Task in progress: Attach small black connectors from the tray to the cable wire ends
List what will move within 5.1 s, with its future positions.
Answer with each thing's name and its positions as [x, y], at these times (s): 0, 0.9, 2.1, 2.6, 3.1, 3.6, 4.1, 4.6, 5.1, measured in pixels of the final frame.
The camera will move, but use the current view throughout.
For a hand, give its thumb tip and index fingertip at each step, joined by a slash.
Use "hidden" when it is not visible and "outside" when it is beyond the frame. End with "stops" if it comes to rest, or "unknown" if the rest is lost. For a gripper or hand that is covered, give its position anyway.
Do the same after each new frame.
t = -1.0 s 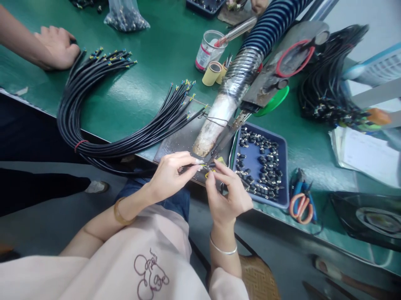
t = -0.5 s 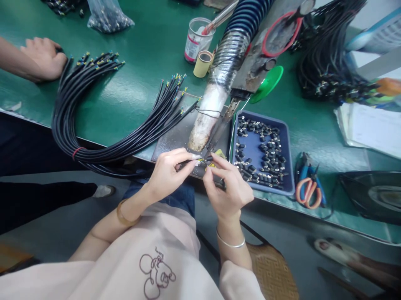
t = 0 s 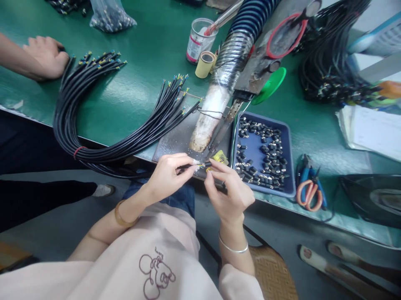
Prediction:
black cable with coloured wire ends: [184, 167] [183, 177] [186, 167] [186, 165] [186, 164] [186, 165] [186, 165] [187, 169] [185, 169]
small black connector: [207, 165] [205, 177] [207, 164] stops
left hand: [196, 165]/[198, 172] [199, 178]/[198, 185] [201, 167]/[198, 172] [201, 164]/[199, 168] [202, 164]/[200, 167] [202, 164]/[199, 168] [202, 163]/[199, 167] [203, 167]/[196, 173] [203, 167]/[200, 174]

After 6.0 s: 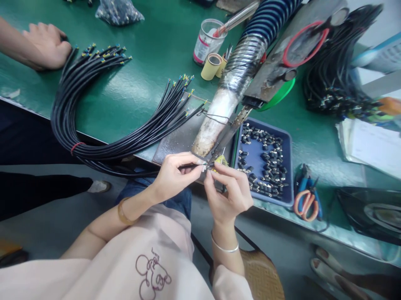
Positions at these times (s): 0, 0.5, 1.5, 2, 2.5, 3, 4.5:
black cable with coloured wire ends: [187, 168] [185, 170] [186, 168] [186, 167] [186, 167] [189, 177] hidden
black cable with coloured wire ends: [192, 114] [192, 114] [192, 114] [192, 114] [192, 114] [192, 114] [175, 171]
small black connector: [210, 167] [208, 168] [210, 166] [211, 165] [211, 166] [211, 175] hidden
left hand: [202, 167]/[204, 172] [202, 169]/[201, 174] [203, 168]/[204, 172] [202, 168]/[207, 169] [202, 168]/[207, 170] [200, 175]/[200, 183] [197, 177]/[188, 176]
right hand: [209, 169]/[209, 175] [208, 173]/[209, 183] [210, 172]/[210, 178] [210, 173]/[211, 180] [211, 173]/[212, 181] [213, 176]/[214, 181] [235, 202]/[232, 200]

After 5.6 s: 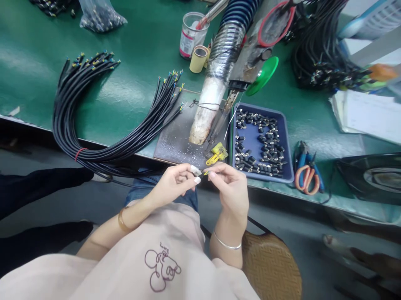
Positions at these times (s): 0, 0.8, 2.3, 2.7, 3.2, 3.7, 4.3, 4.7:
black cable with coloured wire ends: [187, 175] [186, 172] [170, 162] [188, 165] [188, 167] [187, 169] stops
small black connector: hidden hidden hidden [216, 160] [207, 163] [212, 164] [213, 168] [214, 164]
thin silver solder wire: [231, 122] [231, 122] [250, 126] [239, 133] [221, 145] [222, 147] hidden hidden
left hand: [206, 181]/[197, 178] [198, 172]/[197, 174] [185, 162]/[182, 162] [207, 168]/[202, 166] [202, 168]/[197, 171] [206, 171]/[200, 170] [206, 178]/[202, 180] [203, 175]/[203, 175]
right hand: [205, 170]/[205, 173] [207, 174]/[202, 167] [257, 136]/[265, 144] [216, 167]/[216, 170] [209, 169]/[206, 170] [223, 165]/[223, 170] [220, 170]/[221, 174] [219, 168]/[220, 172]

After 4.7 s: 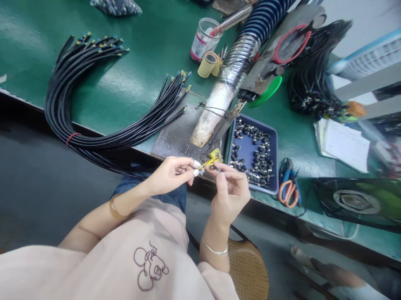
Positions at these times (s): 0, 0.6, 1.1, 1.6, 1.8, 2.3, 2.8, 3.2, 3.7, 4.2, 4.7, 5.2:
black cable with coloured wire ends: [184, 171] [185, 162] [186, 158] [186, 158] [187, 158] [185, 162] [182, 166] [180, 166] [183, 169] [183, 169] [182, 168] [183, 165]
small black connector: [211, 167] [206, 160] [207, 155] [207, 155] [208, 156] [207, 161] [204, 165] [202, 166] [206, 170] [205, 173] [203, 169] [202, 166]
thin silver solder wire: hidden hidden hidden hidden hidden hidden hidden hidden hidden [218, 155] [231, 157] [218, 153]
left hand: [200, 176]/[199, 177] [200, 165]/[195, 170] [204, 161]/[199, 164] [204, 160]/[200, 163] [204, 161]/[202, 164] [204, 167]/[200, 168] [199, 170]/[197, 169] [197, 169]/[194, 172] [200, 172]/[194, 178] [202, 175]/[195, 177] [199, 173]/[197, 173] [201, 169]/[197, 173]
right hand: [216, 171]/[215, 176] [207, 166]/[207, 172] [207, 162]/[206, 168] [207, 161]/[204, 165] [206, 163]/[204, 166] [206, 168]/[206, 170] [207, 166]/[208, 173] [205, 169]/[206, 174] [207, 170]/[209, 176] [210, 171]/[209, 173] [242, 179]/[246, 176] [204, 169]/[204, 174]

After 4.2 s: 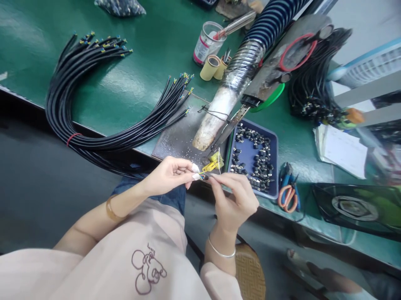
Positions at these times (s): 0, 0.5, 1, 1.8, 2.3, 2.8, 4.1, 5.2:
black cable with coloured wire ends: [185, 172] [183, 171] [184, 168] [186, 166] [186, 162] [186, 162] [183, 164] [185, 159]
small black connector: [207, 177] [205, 173] [203, 170] [207, 165] [207, 160] [207, 161] [205, 164] [209, 160]
thin silver solder wire: [219, 159] [233, 161] [220, 156] [221, 153] [219, 153] [220, 152] hidden hidden
left hand: [204, 179]/[196, 181] [200, 176]/[199, 177] [203, 173]/[198, 176] [208, 167]/[198, 173] [209, 164]/[203, 168] [206, 164]/[203, 167] [199, 166]/[197, 172] [201, 160]/[201, 166]
right hand: [211, 175]/[211, 177] [244, 185]/[248, 182] [206, 172]/[206, 178] [207, 170]/[208, 176] [206, 167]/[208, 172] [205, 168]/[206, 175] [205, 168]/[206, 172] [207, 164]/[207, 167]

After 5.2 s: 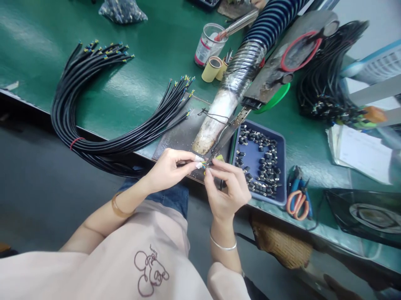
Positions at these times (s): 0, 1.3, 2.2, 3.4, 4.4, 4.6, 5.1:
black cable with coloured wire ends: [185, 163] [184, 173] [185, 165] [185, 179] stops
small black connector: [209, 164] [209, 174] [210, 164] [208, 179] [205, 174] [205, 175] [208, 178]
thin silver solder wire: hidden [233, 154] hidden hidden [219, 159] [220, 159] [225, 157]
left hand: [201, 164]/[202, 170] [199, 176]/[201, 179] [200, 165]/[204, 167] [198, 178]/[199, 183] [201, 177]/[201, 182] [202, 178]/[201, 181] [201, 182]/[200, 184]
right hand: [207, 168]/[207, 171] [234, 181]/[236, 173] [208, 171]/[209, 176] [212, 174]/[214, 180] [209, 172]/[210, 177] [210, 172]/[211, 177] [212, 171]/[214, 176]

